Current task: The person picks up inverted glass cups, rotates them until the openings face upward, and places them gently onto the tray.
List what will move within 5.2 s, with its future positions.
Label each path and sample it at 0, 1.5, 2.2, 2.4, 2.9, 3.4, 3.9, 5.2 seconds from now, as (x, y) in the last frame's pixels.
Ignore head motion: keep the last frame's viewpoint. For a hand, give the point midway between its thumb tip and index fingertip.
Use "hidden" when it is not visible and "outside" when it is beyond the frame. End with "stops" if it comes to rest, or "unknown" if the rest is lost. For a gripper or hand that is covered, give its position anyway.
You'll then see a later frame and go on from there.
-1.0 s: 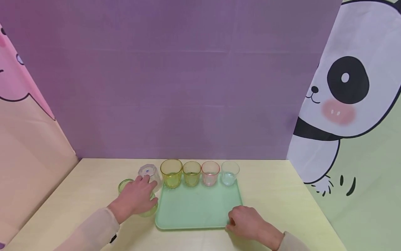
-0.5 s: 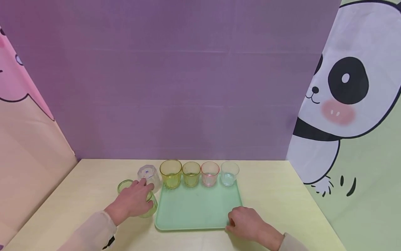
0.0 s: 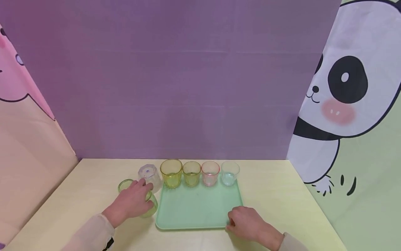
light green glass cup: (147, 204) (153, 191) (163, 193) (165, 193) (171, 195) (175, 194) (180, 199) (191, 205)
left hand: (148, 195) (150, 186) (159, 186) (160, 186) (163, 188) (165, 186) (169, 189) (179, 196)
right hand: (225, 225) (213, 204) (210, 197) (210, 197) (207, 195) (206, 193) (204, 192) (195, 198)

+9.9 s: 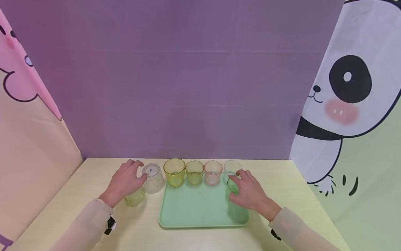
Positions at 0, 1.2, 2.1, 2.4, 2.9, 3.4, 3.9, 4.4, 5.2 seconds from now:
green faceted glass cup: (134, 195) (134, 192) (132, 189) (136, 187) (146, 186) (153, 187) (160, 188) (167, 189) (173, 187)
left hand: (141, 169) (135, 181) (133, 179) (138, 178) (144, 177) (149, 177) (154, 178) (160, 180) (161, 179)
right hand: (225, 183) (225, 183) (225, 181) (221, 183) (218, 183) (214, 186) (211, 188) (209, 188) (206, 185)

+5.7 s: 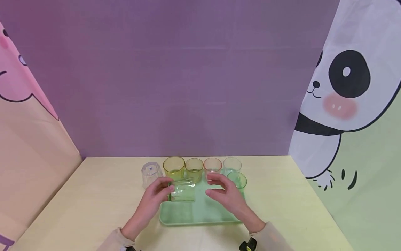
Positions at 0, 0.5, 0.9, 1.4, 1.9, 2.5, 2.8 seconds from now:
green faceted glass cup: (181, 190) (185, 193) (191, 195) (192, 194) (194, 191) (199, 189) (202, 187)
left hand: (169, 181) (172, 184) (178, 187) (179, 186) (178, 184) (166, 176) (162, 172)
right hand: (202, 182) (198, 185) (196, 188) (196, 188) (198, 185) (200, 182) (200, 181)

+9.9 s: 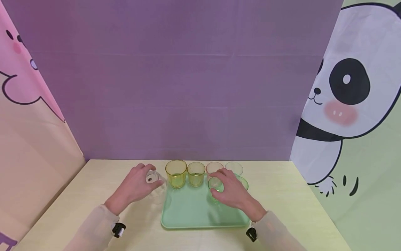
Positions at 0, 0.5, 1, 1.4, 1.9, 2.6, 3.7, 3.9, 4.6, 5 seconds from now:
clear faceted glass cup: (157, 185) (160, 185) (165, 186) (171, 185) (173, 185) (175, 185) (183, 188) (184, 188) (186, 190) (187, 189)
left hand: (154, 175) (156, 174) (158, 174) (160, 172) (160, 172) (162, 173) (168, 178) (169, 179) (172, 180) (172, 180)
right hand: (204, 181) (204, 181) (203, 181) (203, 181) (202, 180) (199, 181) (192, 183) stops

